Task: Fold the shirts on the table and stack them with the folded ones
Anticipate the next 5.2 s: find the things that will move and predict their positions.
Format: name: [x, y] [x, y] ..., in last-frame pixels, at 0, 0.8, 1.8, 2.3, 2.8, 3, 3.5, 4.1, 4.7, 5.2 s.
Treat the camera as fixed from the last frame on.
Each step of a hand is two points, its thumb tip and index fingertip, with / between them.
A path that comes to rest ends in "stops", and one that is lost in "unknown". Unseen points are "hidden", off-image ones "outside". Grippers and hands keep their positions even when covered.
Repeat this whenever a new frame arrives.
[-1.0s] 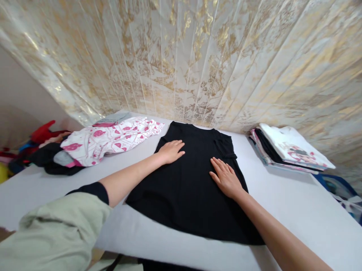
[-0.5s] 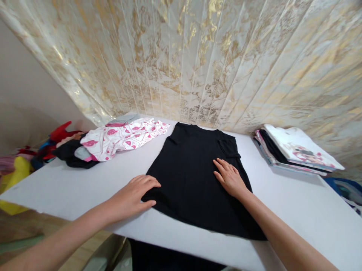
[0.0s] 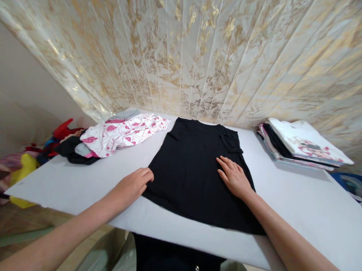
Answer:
black T-shirt: [200, 167] [190, 163] [192, 164] [196, 166] [189, 166] [187, 166] [186, 168] [185, 167] stops
left hand: [142, 185]/[151, 186] [162, 150]/[158, 153] [159, 159]/[158, 151] [154, 171]/[155, 160] [164, 161]/[164, 155] [164, 159]/[163, 155] [165, 147]/[160, 149] [163, 146]/[159, 147] [162, 145]/[159, 146] [187, 148]/[185, 144]
right hand: [219, 170]/[216, 158] [222, 179]/[219, 166] [253, 194]/[256, 180] [258, 202]/[257, 190] [252, 191]/[249, 181] [245, 193]/[244, 180] [247, 162]/[244, 164] [247, 159]/[247, 161] [252, 156]/[250, 158] [246, 158]/[245, 159]

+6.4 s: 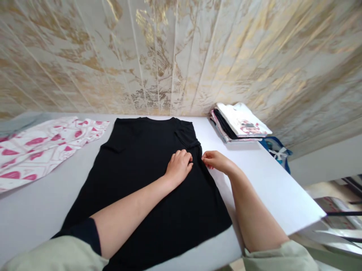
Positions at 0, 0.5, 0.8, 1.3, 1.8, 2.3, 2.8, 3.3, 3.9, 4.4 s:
right hand: [202, 161]/[203, 162] [198, 158]/[201, 160] [199, 160]/[201, 161] [197, 158]/[201, 160] [201, 158]/[203, 161] [201, 154]/[203, 156] [203, 152]/[207, 152] [200, 152]/[203, 153] [195, 161]/[196, 161] [200, 160]/[201, 159]

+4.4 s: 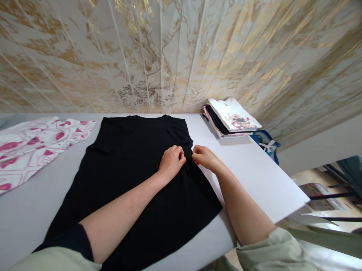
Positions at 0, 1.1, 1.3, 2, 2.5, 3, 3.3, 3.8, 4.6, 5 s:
left hand: [181, 155]/[183, 158] [187, 167]/[187, 166] [187, 167]/[187, 166] [186, 169]/[187, 168] [183, 178]/[181, 181] [181, 177]/[180, 180] [175, 176]/[174, 178] [176, 177]/[175, 178] [171, 177]/[171, 177] [182, 184]/[182, 178]
right hand: [193, 157]/[194, 156] [192, 157]/[196, 156] [192, 164]/[195, 165] [192, 178]/[194, 179] [200, 178]/[201, 177] [195, 176]/[198, 178] [200, 178]/[199, 179] [197, 172]/[198, 173] [203, 169]/[204, 170] [204, 171]/[203, 167]

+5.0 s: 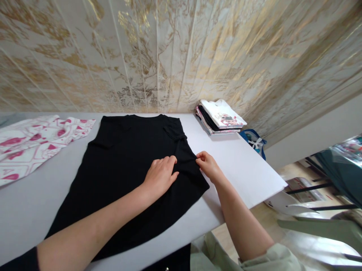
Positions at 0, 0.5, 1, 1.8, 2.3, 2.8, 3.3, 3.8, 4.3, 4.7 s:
black T-shirt: [135, 168] [135, 168] [136, 168] [136, 167] [138, 169] [140, 170] [142, 172] [144, 171] stops
left hand: [177, 172]/[177, 168] [181, 180]/[183, 178] [174, 175]/[174, 177] [179, 191]/[182, 190] [166, 169]/[164, 168] [155, 164]/[154, 166] [125, 149]/[122, 148] [111, 146]/[112, 144] [90, 147]/[91, 146] [82, 147]/[82, 145]
right hand: [197, 162]/[196, 159] [195, 165]/[198, 165] [198, 160]/[198, 162] [200, 171]/[198, 163] [205, 177]/[198, 167] stops

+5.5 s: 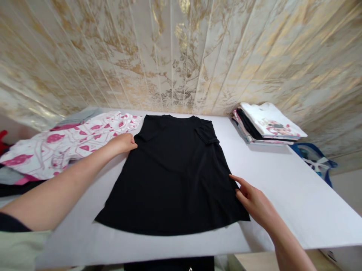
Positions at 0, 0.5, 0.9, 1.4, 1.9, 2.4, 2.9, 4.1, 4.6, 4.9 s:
left hand: [135, 147]/[133, 148] [132, 142]/[131, 142] [130, 145]/[127, 145] [140, 145]/[139, 145] [141, 144]/[140, 145] [124, 144]/[123, 144] [127, 152]/[125, 154] [124, 169]/[119, 171] [113, 168]/[111, 171] [116, 173]/[113, 172]
right hand: [237, 190]/[229, 177] [236, 189]/[229, 177] [236, 188]/[229, 177] [213, 149]/[208, 144] [203, 151]/[207, 144] stops

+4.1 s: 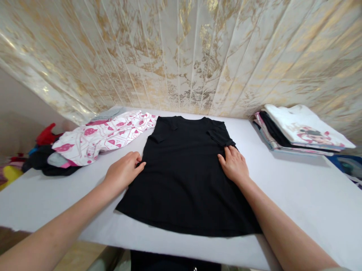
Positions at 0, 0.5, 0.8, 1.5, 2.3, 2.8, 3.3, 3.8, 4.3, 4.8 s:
left hand: [143, 163]/[139, 164] [133, 161]/[132, 164] [136, 166]/[134, 165] [126, 184]/[122, 187] [122, 199]/[120, 202] [121, 203]/[119, 204] [118, 203]/[113, 204] [150, 142]/[146, 141] [149, 131]/[150, 130] [174, 139]/[177, 139]

